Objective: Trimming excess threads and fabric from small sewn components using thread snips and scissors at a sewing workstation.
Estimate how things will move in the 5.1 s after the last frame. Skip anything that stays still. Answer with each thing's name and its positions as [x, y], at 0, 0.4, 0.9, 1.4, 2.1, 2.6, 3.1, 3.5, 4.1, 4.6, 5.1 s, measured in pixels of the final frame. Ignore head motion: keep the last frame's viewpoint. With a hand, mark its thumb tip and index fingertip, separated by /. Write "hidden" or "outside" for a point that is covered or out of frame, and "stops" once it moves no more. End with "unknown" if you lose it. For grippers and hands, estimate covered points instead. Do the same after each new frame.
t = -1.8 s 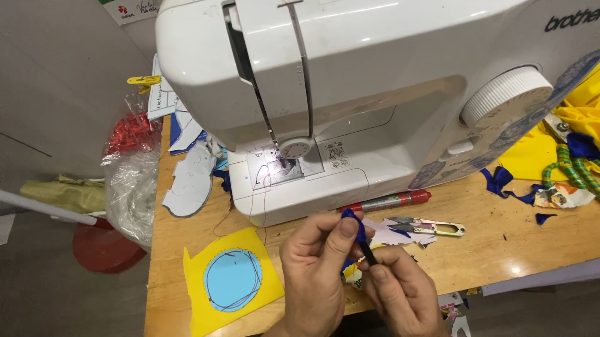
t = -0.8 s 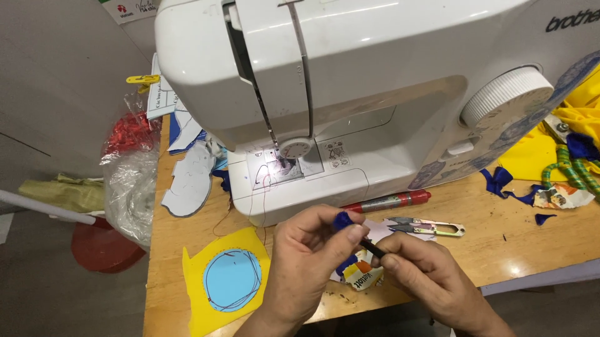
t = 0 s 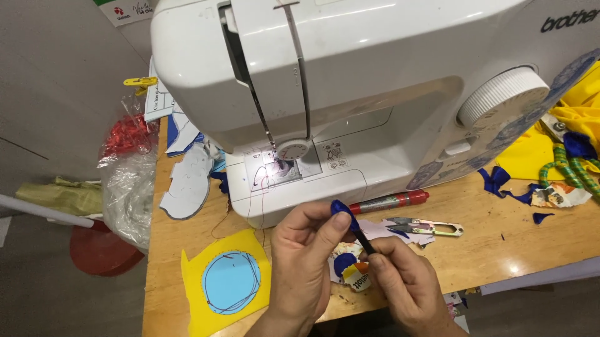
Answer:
black tweezers: [366, 244] [366, 247] [363, 243] [410, 246] [410, 222] [412, 225] [407, 218] [401, 233] [387, 234] [371, 262] [352, 249]
small blue fabric piece: [343, 212] [349, 214] [337, 222] [340, 226] [352, 246] [347, 248] [338, 243] [338, 251] [335, 247] [330, 254] [324, 253]
left hand: [345, 218]/[341, 213] [356, 224]/[342, 211] [338, 215]/[334, 215] [335, 221]/[328, 215] [344, 240]/[337, 230] [339, 245]/[340, 234] [328, 242]/[324, 216] [336, 248]/[325, 220] [328, 249]/[320, 225] [324, 253]/[309, 209] [319, 248]/[316, 227]
right hand: [375, 258]/[362, 261] [373, 259]/[361, 264] [375, 258]/[363, 256] [400, 272]/[385, 247] [388, 245]/[373, 226] [368, 248]/[369, 231] [357, 244]/[355, 235] [350, 254]/[352, 243] [349, 250]/[345, 236] [347, 255]/[344, 256] [344, 255]/[350, 257]

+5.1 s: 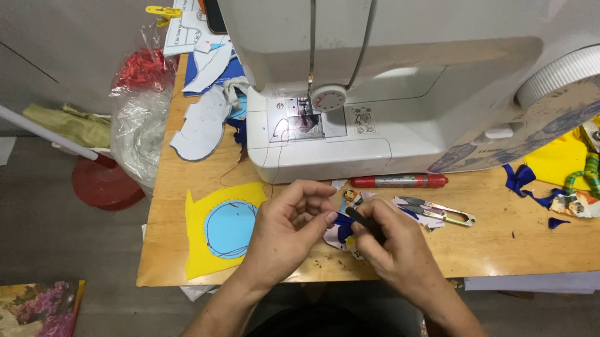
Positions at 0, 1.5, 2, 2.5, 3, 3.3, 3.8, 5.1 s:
black tweezers: [366, 223] [396, 219] [383, 223] [381, 220] [382, 220] [432, 221] [433, 216] [451, 254]
small blue fabric piece: [342, 220] [330, 221] [310, 210] hidden hidden hidden [307, 206] [307, 206]
small blue fabric piece: [344, 233] [344, 233] [344, 233] [344, 233] [348, 221] [355, 222] [384, 231] [404, 211]
colorful printed paper scrap: [349, 201] [349, 201] [349, 201] [349, 201] [359, 213] [369, 212] [395, 202] [433, 195]
left hand: [334, 216]/[334, 194] [324, 225]/[320, 228] [309, 213]/[298, 209] [342, 221]/[340, 223] [340, 219]/[334, 224] [345, 222]/[341, 222] [374, 227]/[379, 225] [395, 219]/[395, 219]
right hand: [357, 227]/[362, 230] [374, 219]/[369, 224] [370, 227]/[374, 220] [366, 242]/[376, 219] [367, 245]/[377, 220] [395, 228]/[386, 221] [395, 222]/[394, 222] [407, 220]/[398, 222]

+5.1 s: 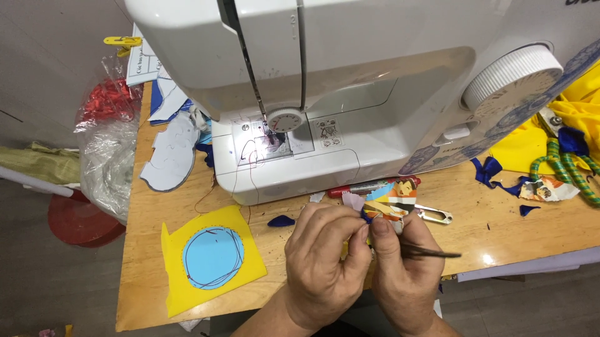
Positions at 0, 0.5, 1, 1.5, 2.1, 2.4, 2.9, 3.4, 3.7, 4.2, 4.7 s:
black tweezers: [424, 252] [432, 208] [450, 245] [442, 289] [419, 302] [427, 298] [450, 235] [389, 275] [440, 230] [453, 257] [454, 246]
colorful printed paper scrap: [391, 200] [394, 195] [386, 217] [381, 249] [381, 262] [371, 317] stops
left hand: [362, 227]/[363, 226] [354, 220]/[360, 216] [354, 213]/[358, 219] [363, 224]/[364, 234] [355, 214]/[358, 219] [359, 222]/[361, 224] [357, 224]/[359, 221] [359, 230]/[361, 233] [351, 227]/[353, 225] [348, 221]/[352, 220] [349, 216]/[353, 212]
right hand: [379, 223]/[371, 226] [380, 216]/[383, 184] [395, 224]/[394, 215] [393, 230]/[380, 230] [358, 269]/[393, 234] [374, 239]/[382, 230] [394, 216]/[386, 222] [383, 220]/[382, 221] [390, 212]/[377, 222] [383, 228]/[388, 231] [401, 224]/[398, 225]

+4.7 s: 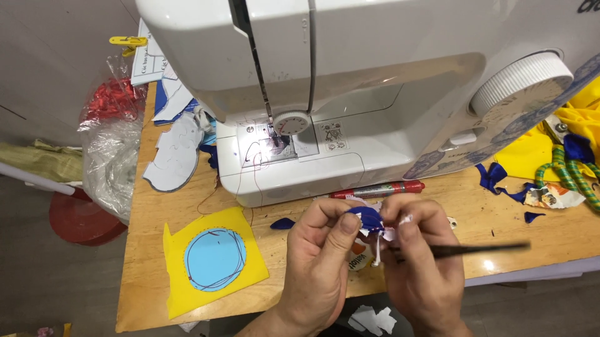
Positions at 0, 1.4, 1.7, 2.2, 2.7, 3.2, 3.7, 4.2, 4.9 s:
black tweezers: [459, 250] [443, 252] [409, 299] [499, 260] [451, 306] [451, 301] [451, 296] [458, 225] [469, 249]
small blue fabric piece: [367, 219] [353, 220] [348, 222] [367, 229] [342, 231] [351, 221] [357, 212] [368, 229] [370, 247]
metal thread snips: [452, 223] [452, 223] [452, 223] [452, 223] [452, 223] [421, 207] [415, 275] [436, 224] [478, 261]
left hand: [354, 218]/[357, 214] [365, 228]/[362, 223] [350, 221]/[351, 217] [365, 225]/[364, 231] [349, 232]/[347, 230] [350, 223]/[347, 216] [358, 219]/[352, 210] [362, 232]/[356, 226] [377, 251]/[391, 229]
right hand: [406, 227]/[402, 228] [377, 233]/[381, 230] [373, 251]/[382, 249] [412, 271]/[418, 264] [401, 292]/[415, 299] [434, 211]/[436, 209] [386, 291]/[398, 244] [393, 228]/[397, 221] [461, 296]/[438, 247]

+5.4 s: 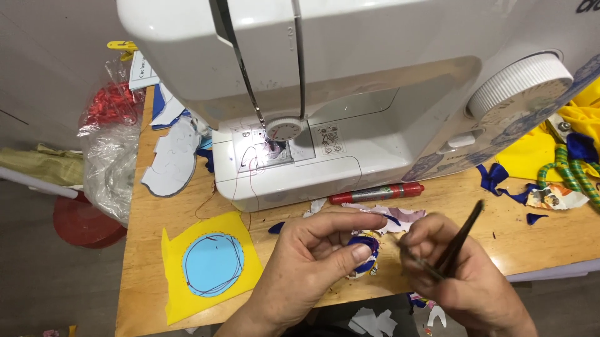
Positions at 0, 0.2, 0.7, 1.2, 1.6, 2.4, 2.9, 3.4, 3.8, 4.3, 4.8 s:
black tweezers: [459, 239] [469, 252] [465, 254] [468, 259] [474, 269] [469, 246] [475, 258] [465, 261] [455, 225] [428, 301] [412, 315]
small blue fabric piece: [366, 249] [365, 251] [368, 261] [372, 264] [371, 264] [374, 274] [370, 258] [364, 253] [358, 247] [353, 240] [352, 238]
metal thread snips: [419, 261] [425, 245] [410, 251] [411, 256] [411, 262] [427, 245] [436, 260] [439, 257] [429, 229] [405, 254] [397, 258]
left hand: [371, 252]/[382, 222] [370, 252]/[380, 223] [374, 263]/[389, 233] [377, 266]/[393, 233] [377, 265]/[397, 236] [378, 276]/[392, 204] [373, 263]/[356, 168] [365, 254]/[346, 169] [358, 246]/[359, 191] [356, 238]/[349, 189] [353, 235]/[340, 184]
right hand: [434, 292]/[414, 246] [422, 264]/[405, 223] [416, 258]/[401, 241] [419, 262]/[402, 247] [416, 271]/[406, 254] [426, 268]/[398, 234] [401, 265]/[388, 216] [414, 258]/[410, 267] [401, 237]/[405, 245] [393, 258]/[407, 237] [388, 258]/[401, 241]

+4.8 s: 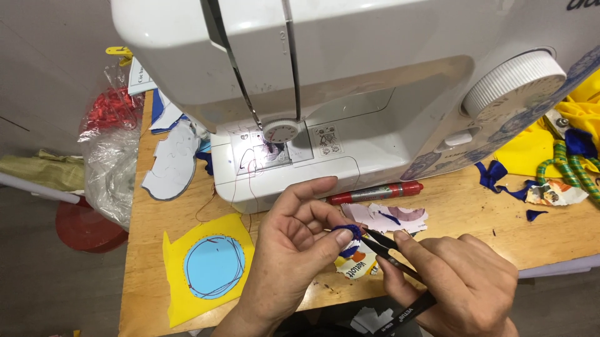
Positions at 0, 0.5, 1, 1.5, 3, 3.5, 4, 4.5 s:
black tweezers: [411, 312] [430, 294] [430, 254] [447, 251] [454, 241] [494, 236] [459, 235] [441, 222]
small blue fabric piece: [350, 236] [355, 228] [350, 226] [355, 232] [358, 238] [341, 228] [371, 242] [375, 234]
metal thread snips: [394, 255] [409, 239] [406, 237] [387, 250] [388, 238] [431, 238] [409, 226] [401, 209]
left hand: [351, 234]/[337, 183] [348, 234]/[334, 184] [343, 230]/[336, 198] [350, 237]/[339, 202] [350, 240]/[340, 206] [333, 229]/[319, 202] [364, 244]/[350, 215] [372, 248]/[374, 250]
right hand: [385, 255]/[399, 238] [397, 240]/[409, 234] [396, 242]/[403, 237] [397, 250]/[395, 265] [397, 247]/[387, 255] [436, 238]/[415, 242] [389, 243]/[379, 230] [381, 226]/[387, 238]

